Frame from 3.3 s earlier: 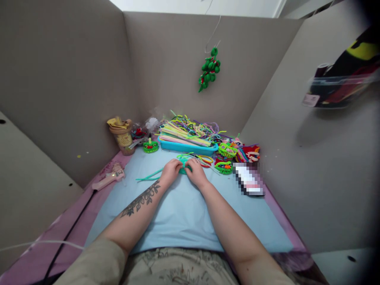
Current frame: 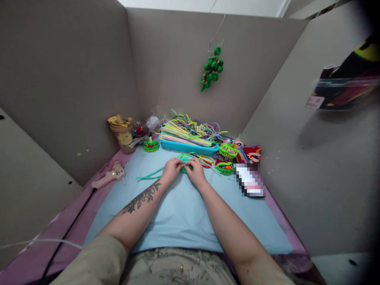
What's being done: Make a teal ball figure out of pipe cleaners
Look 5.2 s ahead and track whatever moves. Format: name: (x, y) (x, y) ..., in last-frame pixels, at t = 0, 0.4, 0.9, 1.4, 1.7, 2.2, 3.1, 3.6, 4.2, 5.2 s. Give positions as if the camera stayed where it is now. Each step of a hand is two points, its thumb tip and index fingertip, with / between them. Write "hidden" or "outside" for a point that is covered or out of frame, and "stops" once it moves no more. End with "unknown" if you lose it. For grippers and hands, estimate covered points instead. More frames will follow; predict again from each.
left hand: (183, 165)/(184, 164) (183, 165)/(184, 164) (184, 164)/(185, 164) (184, 165)/(185, 164) (183, 164)/(185, 163) (181, 162)/(183, 159) (179, 172)/(182, 161) (180, 156)/(177, 151) (187, 162)/(184, 156) (180, 160)/(180, 159)
right hand: (186, 166)/(185, 166) (185, 166)/(185, 165) (187, 166)/(186, 165) (187, 166)/(185, 165) (187, 165)/(185, 163) (187, 165)/(185, 165) (194, 172)/(188, 161) (190, 164)/(190, 155) (188, 162)/(185, 161) (186, 163)/(185, 160)

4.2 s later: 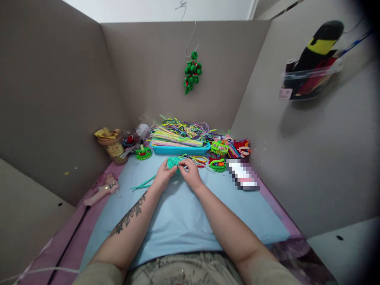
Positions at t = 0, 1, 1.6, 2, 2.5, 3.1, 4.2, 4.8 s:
left hand: (179, 166)/(176, 160) (173, 165)/(173, 164) (166, 160)/(166, 160) (167, 160)/(168, 161) (166, 160)/(167, 161) (174, 162)/(170, 160) (177, 164)/(169, 161) (180, 167)/(174, 161)

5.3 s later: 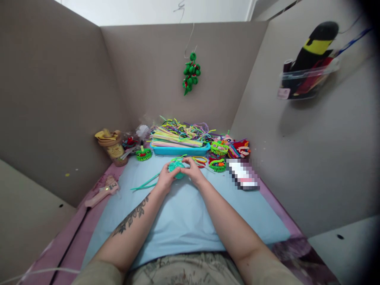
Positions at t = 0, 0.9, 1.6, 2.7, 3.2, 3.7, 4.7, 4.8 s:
left hand: (180, 168)/(176, 163) (176, 165)/(175, 163) (175, 165)/(175, 164) (171, 164)/(171, 164) (168, 163)/(168, 162) (167, 162)/(167, 162) (170, 164)/(172, 161) (169, 164)/(173, 162)

